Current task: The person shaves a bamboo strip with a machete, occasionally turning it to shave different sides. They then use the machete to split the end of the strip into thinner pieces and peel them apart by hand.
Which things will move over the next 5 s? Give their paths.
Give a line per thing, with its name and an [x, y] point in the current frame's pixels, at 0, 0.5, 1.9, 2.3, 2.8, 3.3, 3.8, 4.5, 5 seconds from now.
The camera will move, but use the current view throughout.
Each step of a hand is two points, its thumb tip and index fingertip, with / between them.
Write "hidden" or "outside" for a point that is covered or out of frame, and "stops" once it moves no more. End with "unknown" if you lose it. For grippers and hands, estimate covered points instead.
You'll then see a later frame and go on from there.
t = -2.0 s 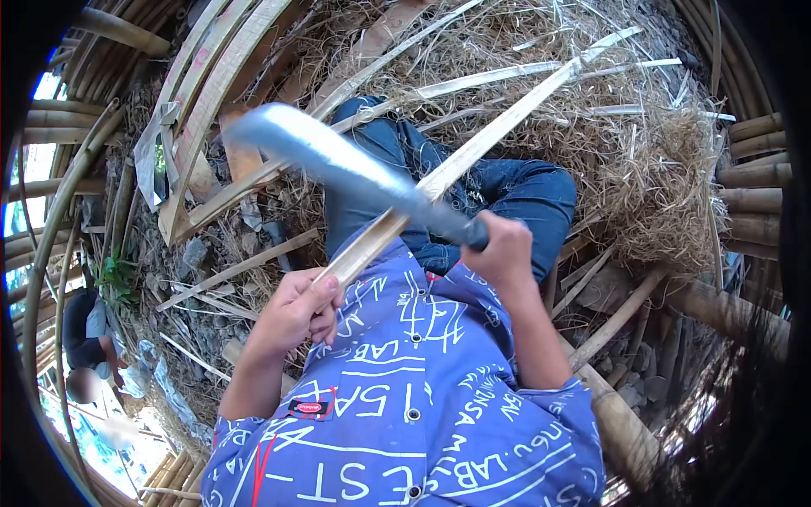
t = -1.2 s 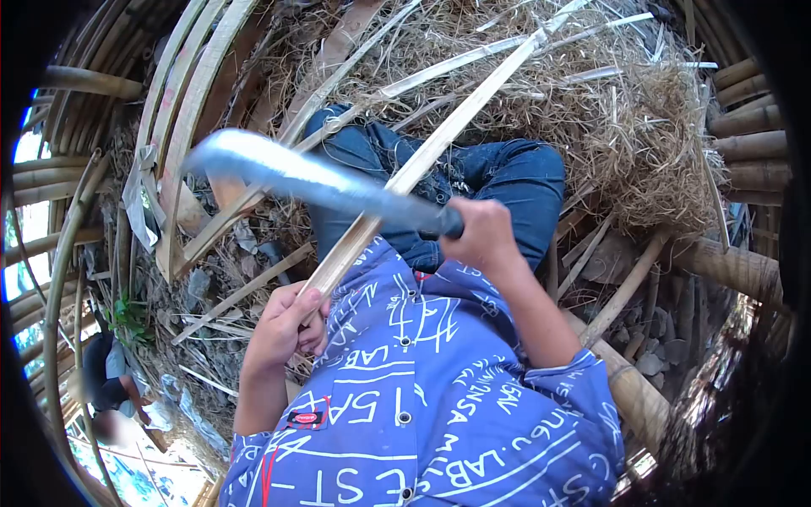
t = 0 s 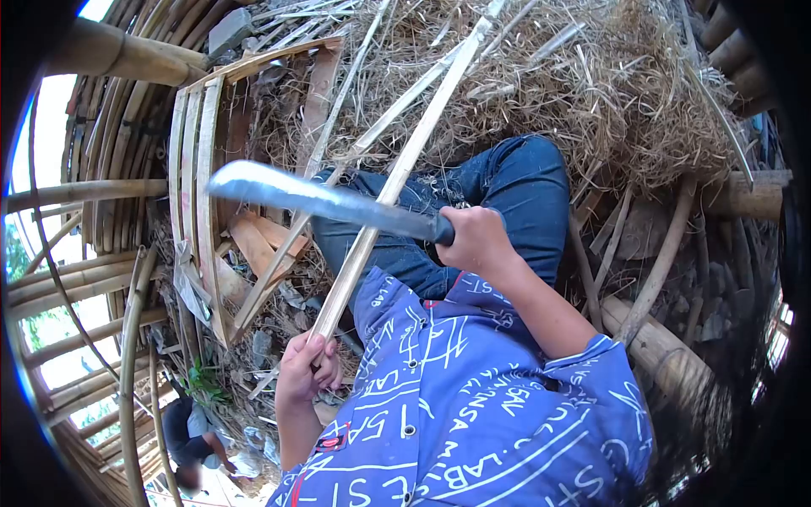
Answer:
steel machete with dark handle: [345, 207] [406, 109] [358, 167] [386, 118] [469, 43] [400, 105] [420, 76] [401, 102] [404, 83]
long pale bamboo strip: [399, 177] [394, 182] [379, 168] [391, 164] [407, 161] [404, 157] [412, 149] [398, 153] [390, 148]
left hand: [315, 330]/[329, 348] [321, 333]/[333, 349] [311, 317]/[320, 333] [322, 321]/[331, 336] [315, 343]/[327, 359] [309, 329]/[320, 349] [314, 330]/[322, 352] [316, 340]/[321, 351] [307, 341]/[305, 345]
right hand: [445, 229]/[450, 219] [484, 160]/[488, 154] [454, 182]/[458, 174] [473, 155]/[477, 148] [504, 105]/[510, 103] [465, 164]/[473, 158] [473, 129]/[481, 125] [486, 144]/[495, 137] [492, 129]/[499, 121]

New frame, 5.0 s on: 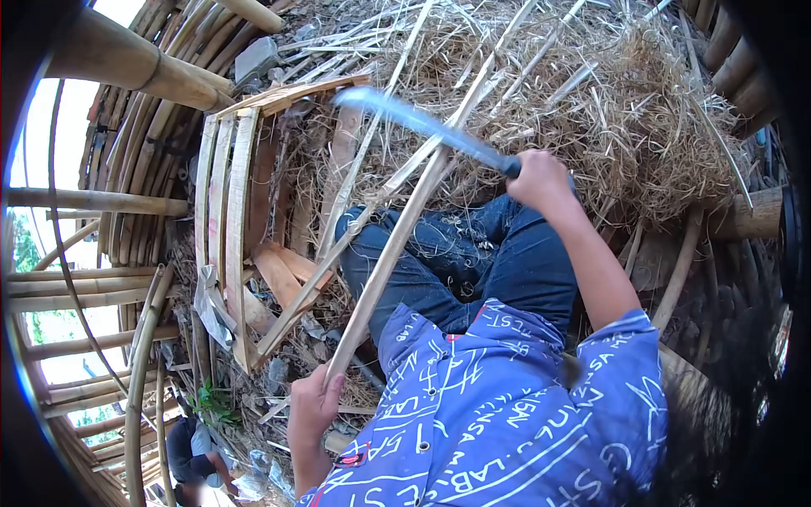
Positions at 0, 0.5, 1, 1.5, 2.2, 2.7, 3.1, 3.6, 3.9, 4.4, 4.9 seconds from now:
steel machete with dark handle: [435, 129] [450, 116] [439, 124] [444, 105] [474, 89] [476, 97] [450, 171] [424, 176] [392, 204] [394, 196] [428, 163]
long pale bamboo strip: [422, 193] [423, 189] [425, 187] [425, 183] [436, 184] [435, 191] [350, 260] [280, 299] [268, 309] [270, 300] [283, 290]
left hand: [338, 371]/[336, 375] [340, 372]/[338, 378] [342, 370]/[342, 377] [346, 367]/[346, 371] [344, 384]/[344, 390] [344, 382]/[346, 387] [313, 375]/[299, 370] [273, 368]/[260, 362] [259, 373]/[249, 369] [253, 370]/[248, 367] [260, 368]/[253, 366]
right hand: [515, 174]/[521, 166] [517, 170]/[522, 164] [496, 175]/[502, 171] [493, 166]/[497, 160] [515, 145]/[522, 141] [511, 155]/[516, 156] [502, 239]/[512, 233] [457, 274]/[456, 268] [437, 298]/[443, 307] [444, 306]/[450, 303] [462, 276]/[470, 271]

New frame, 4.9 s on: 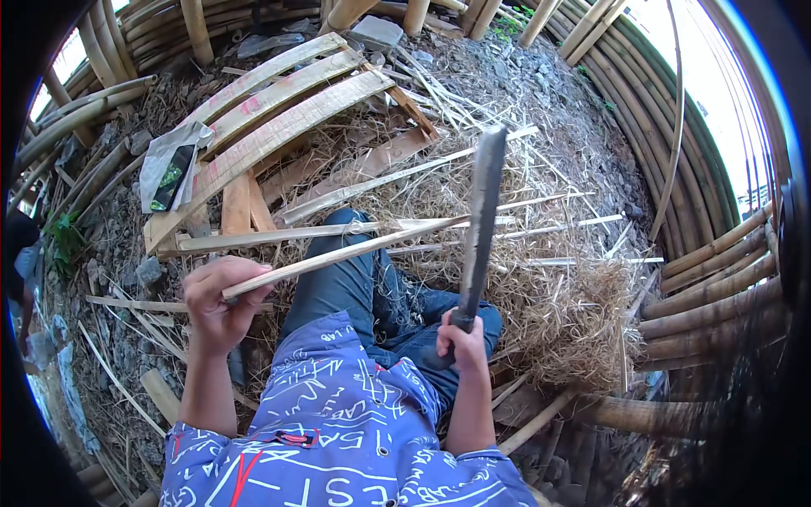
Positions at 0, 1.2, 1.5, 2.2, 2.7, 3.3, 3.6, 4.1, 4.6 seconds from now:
steel machete with dark handle: [479, 243] [442, 242] [483, 240] [457, 232] [467, 229] [436, 212] [395, 215] [403, 213] [470, 197]
long pale bamboo strip: [387, 240] [406, 237] [425, 238] [432, 232] [440, 230] [448, 229] stops
left hand: [271, 277]/[264, 268] [283, 274]/[278, 268] [284, 291]/[277, 284] [278, 289]/[252, 272] [272, 264]/[269, 272] [285, 265]/[286, 286] [277, 267]/[272, 276] [281, 271]/[284, 303] [275, 266]/[276, 301]
right hand: [438, 325]/[446, 325] [415, 343]/[422, 339] [444, 320]/[449, 318] [435, 322]/[440, 322] [434, 314]/[442, 318] [447, 286]/[455, 284] [426, 291]/[434, 287] [444, 278]/[452, 276] [460, 265]/[470, 262]

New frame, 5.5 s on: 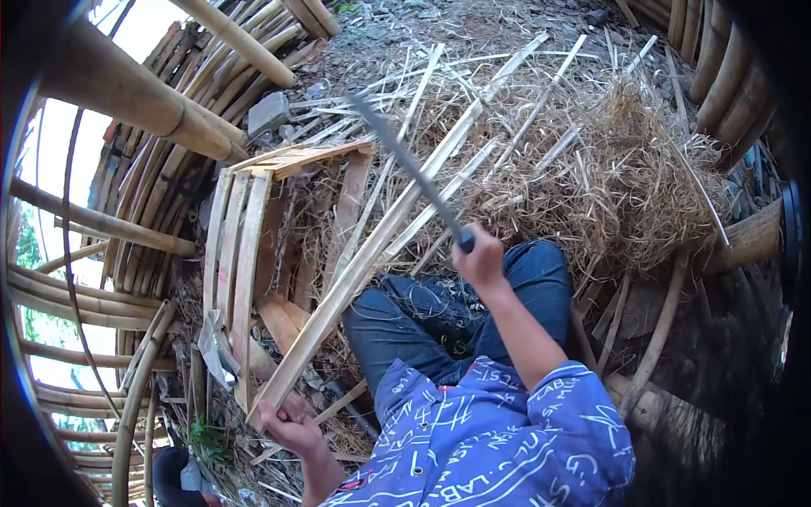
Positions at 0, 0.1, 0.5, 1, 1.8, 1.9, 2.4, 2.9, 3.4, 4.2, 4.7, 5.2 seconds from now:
steel machete with dark handle: [416, 174] [379, 221] [386, 196] [433, 158] [370, 213] [365, 214] [430, 148] [424, 160] [413, 177] [425, 170] [294, 317] [411, 243]
long pale bamboo strip: [389, 226] [388, 219] [383, 219] [383, 213] [379, 207] [378, 210] [390, 212] [380, 209] [372, 215] [353, 247] [329, 317] [339, 338]
left hand: [258, 400]/[280, 416] [254, 400]/[278, 413] [241, 406]/[269, 413] [244, 397]/[270, 409] [235, 392]/[257, 405] [232, 397]/[253, 411] [243, 397]/[265, 413] [239, 389]/[260, 407] [232, 395]/[254, 409] [238, 415]/[254, 410] [288, 413]/[281, 406] [317, 422]/[307, 412]
right hand: [456, 239]/[463, 230] [447, 245]/[450, 236] [449, 229]/[452, 222] [471, 210]/[476, 205] [432, 242]/[440, 233] [422, 250]/[431, 243] [450, 213]/[457, 213] [452, 218]/[460, 217] [459, 214]/[467, 212] [434, 248]/[449, 257] [379, 366]/[390, 357] [460, 330]/[474, 329]

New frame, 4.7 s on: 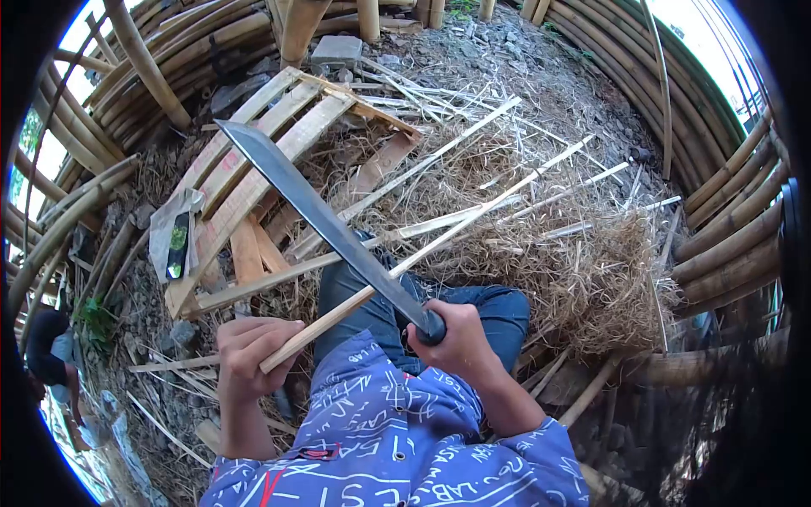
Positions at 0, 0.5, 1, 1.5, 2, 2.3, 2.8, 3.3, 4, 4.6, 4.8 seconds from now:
steel machete with dark handle: [342, 241] [471, 235] [531, 214] [403, 249] [502, 212] [443, 211] [434, 208] [492, 200] [368, 325] [415, 287] [406, 304]
long pale bamboo strip: [418, 256] [423, 279] [431, 285] [440, 275] [434, 270] [431, 272] [441, 251] [450, 231] [460, 265] [453, 258] [452, 266]
left hand: [304, 339]/[298, 328] [326, 360]/[324, 345] [322, 366]/[322, 352] [324, 355]/[326, 341] [329, 353]/[324, 340] [320, 360]/[313, 347] [316, 350]/[308, 346] [310, 333]/[315, 339] [347, 360]/[344, 379] [330, 361]/[320, 383] [328, 374]/[314, 398]
right hand: [410, 324]/[424, 320] [474, 323]/[485, 327] [528, 291]/[534, 297] [457, 319]/[468, 317] [500, 290]/[508, 293] [488, 281]/[494, 285] [482, 283]/[489, 284] [484, 267]/[486, 271] [438, 351]/[445, 341] [469, 339]/[478, 332] [462, 351]/[472, 344]

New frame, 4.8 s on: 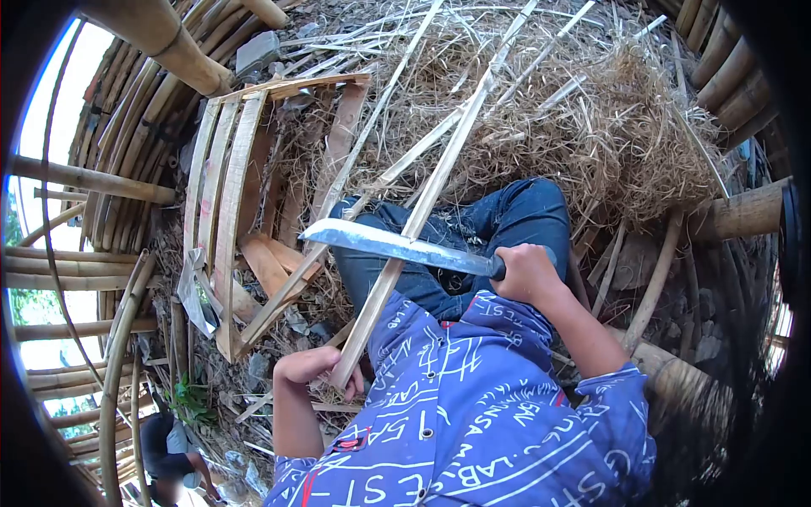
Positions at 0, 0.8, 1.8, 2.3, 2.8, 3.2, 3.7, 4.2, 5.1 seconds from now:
steel machete with dark handle: [412, 250] [421, 232] [406, 252] [426, 210] [454, 151] [418, 204] [490, 127] [399, 247] [439, 173]
long pale bamboo strip: [432, 190] [458, 206] [449, 209] [445, 203] [444, 206] [442, 196] [455, 196] [442, 200] [459, 182]
left hand: [348, 359]/[351, 385] [405, 338]/[400, 363] [392, 345]/[387, 369] [381, 347]/[375, 370] [378, 356]/[373, 381] [374, 357]/[370, 378] [374, 377]/[368, 394] [374, 361]/[368, 381] [386, 364]/[379, 385]
right hand: [493, 274]/[503, 261] [501, 255]/[508, 241] [494, 265]/[497, 251] [501, 237]/[506, 229] [510, 205]/[516, 202] [498, 224]/[502, 215] [535, 174]/[539, 171] [479, 259]/[481, 248] [501, 216]/[508, 209]

